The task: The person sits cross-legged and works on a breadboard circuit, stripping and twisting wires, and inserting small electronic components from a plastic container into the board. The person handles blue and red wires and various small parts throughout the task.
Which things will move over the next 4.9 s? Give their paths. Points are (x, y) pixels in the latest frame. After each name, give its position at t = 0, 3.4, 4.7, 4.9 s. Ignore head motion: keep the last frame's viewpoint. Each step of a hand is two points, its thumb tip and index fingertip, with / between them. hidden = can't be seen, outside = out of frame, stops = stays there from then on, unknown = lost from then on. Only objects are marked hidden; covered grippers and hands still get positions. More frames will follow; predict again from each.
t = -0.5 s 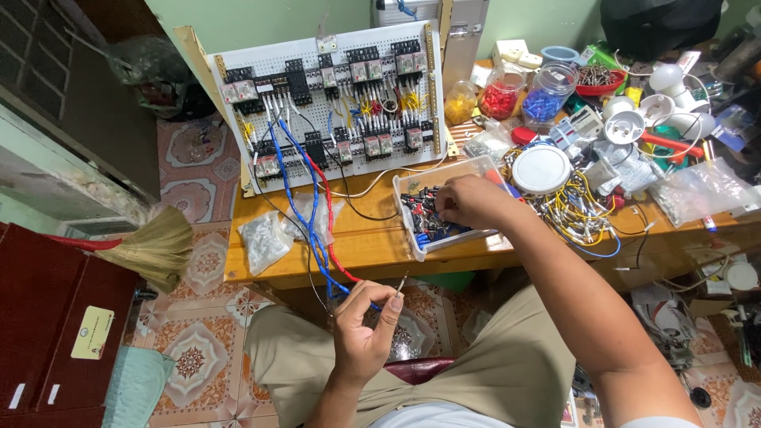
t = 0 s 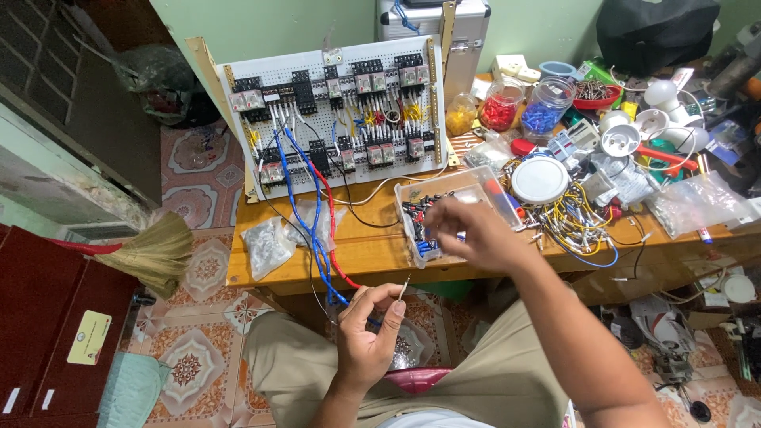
left hand: (401, 303)/(402, 291) (401, 313)/(402, 315) (387, 312)/(391, 311) (389, 312)/(394, 305)

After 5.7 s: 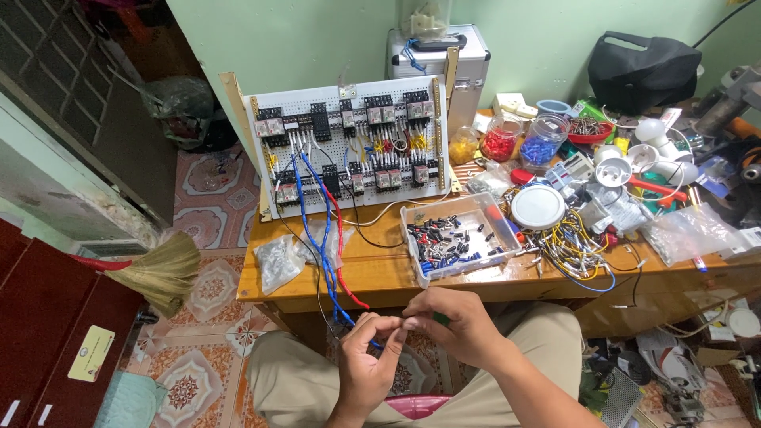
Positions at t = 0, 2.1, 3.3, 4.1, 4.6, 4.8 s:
blue wrapped wire bundle: (326, 240) (329, 246) (343, 251) (341, 244) (337, 251) (334, 253)
right hand: (407, 321)/(408, 316) (450, 321)/(447, 326) (451, 360)/(450, 346) (433, 265)/(432, 266) (428, 250)/(429, 249) (419, 244)/(417, 246)

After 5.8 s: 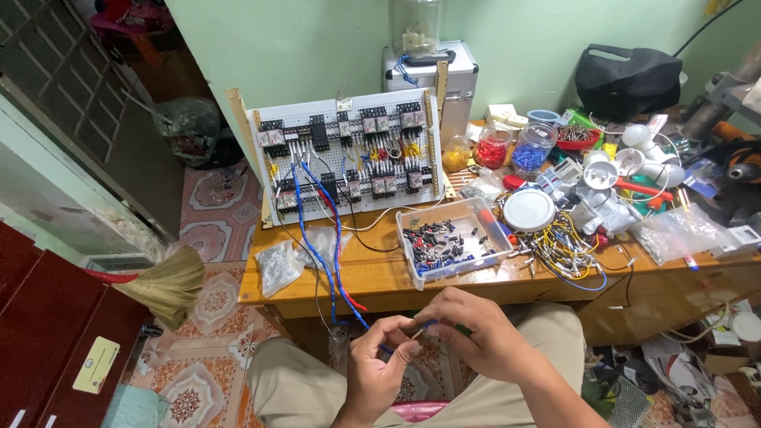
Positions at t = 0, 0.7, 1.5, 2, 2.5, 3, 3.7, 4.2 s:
left hand: (419, 341)/(412, 325) (429, 354)/(426, 346) (417, 351)/(418, 347) (418, 353)/(418, 350) (410, 346)/(413, 345) (414, 349)/(414, 348) (419, 355)/(409, 335) (412, 349)/(414, 339)
right hand: (431, 327)/(420, 321) (438, 343)/(441, 348) (430, 255)/(427, 259) (432, 266)/(437, 268) (431, 301)/(420, 298) (424, 342)/(419, 338) (424, 349)/(424, 346) (423, 337)/(430, 340)

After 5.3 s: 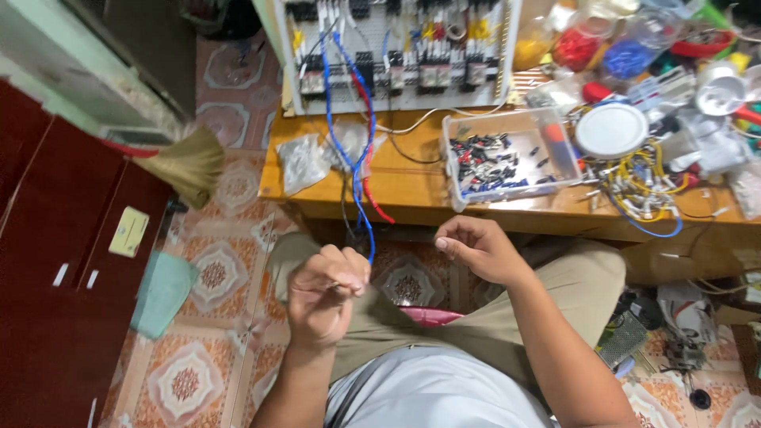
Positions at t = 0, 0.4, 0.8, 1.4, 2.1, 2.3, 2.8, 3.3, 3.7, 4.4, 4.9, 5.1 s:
blue wrapped wire bundle: (359, 164) (343, 162) (341, 161) (351, 159) (356, 155) (355, 154) (353, 153) (359, 158) (359, 154) (365, 155) stops
blue wrapped wire bundle: (337, 145) (337, 145) (337, 142) (345, 147) (360, 151) (359, 151) (360, 152) (366, 159) (365, 151) (371, 153) stops
left hand: (350, 284)/(351, 286) (309, 304)/(308, 305) (323, 310)/(327, 305) (413, 295)/(419, 301) (427, 265)/(434, 263) (423, 265)/(430, 266) (408, 261)/(415, 255) (432, 276)/(439, 275) (436, 283)/(443, 275) (447, 284)/(452, 274) (450, 275)/(457, 266) (454, 285)/(462, 273)
right hand: (436, 240)/(434, 237) (380, 250)/(380, 230) (369, 253)/(370, 232) (432, 290)/(422, 280) (476, 326)/(469, 301) (483, 316)/(481, 308) (493, 297)/(484, 292) (460, 313)/(464, 304) (475, 290)/(481, 285) (482, 290)/(496, 293) (482, 283)/(491, 285) (487, 289)/(509, 288)

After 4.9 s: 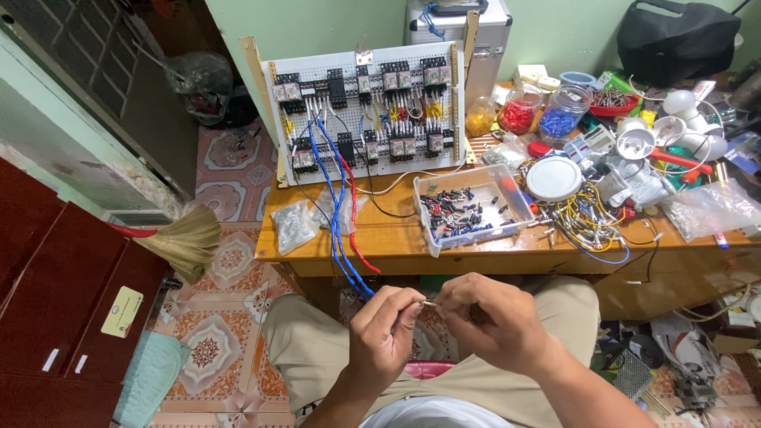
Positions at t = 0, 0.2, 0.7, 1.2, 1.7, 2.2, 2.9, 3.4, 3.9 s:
left hand: (415, 306)/(422, 299) (417, 313)/(426, 304) (424, 304)/(428, 304) (423, 310)/(428, 307) (426, 315)/(431, 313) (426, 311)/(427, 313) (421, 308)/(423, 312) (425, 316)/(427, 312) (433, 332)/(439, 323)
right hand: (444, 311)/(451, 312) (450, 317)/(468, 314) (446, 307)/(441, 288) (444, 311)/(437, 289) (449, 311)/(441, 295) (443, 308)/(437, 295) (437, 302)/(437, 296) (436, 312)/(430, 298) (464, 322)/(448, 322)

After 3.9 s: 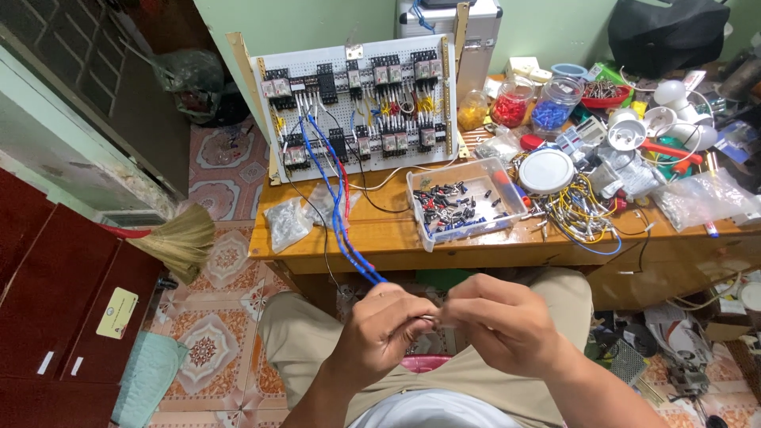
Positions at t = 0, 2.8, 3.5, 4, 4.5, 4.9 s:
blue wrapped wire bundle: (337, 204) (386, 196) (332, 200) (321, 201) stops
blue wrapped wire bundle: (333, 199) (394, 181) (331, 190) (312, 192) stops
clear plastic jar of blue terminal sleeves: hidden hidden (595, 314) (413, 311) (402, 331) (386, 315)
left hand: (428, 325)/(434, 316) (380, 300)/(386, 305) (406, 310)/(408, 311) (417, 318)/(408, 320) (388, 319)/(384, 327) (393, 326)/(381, 318)

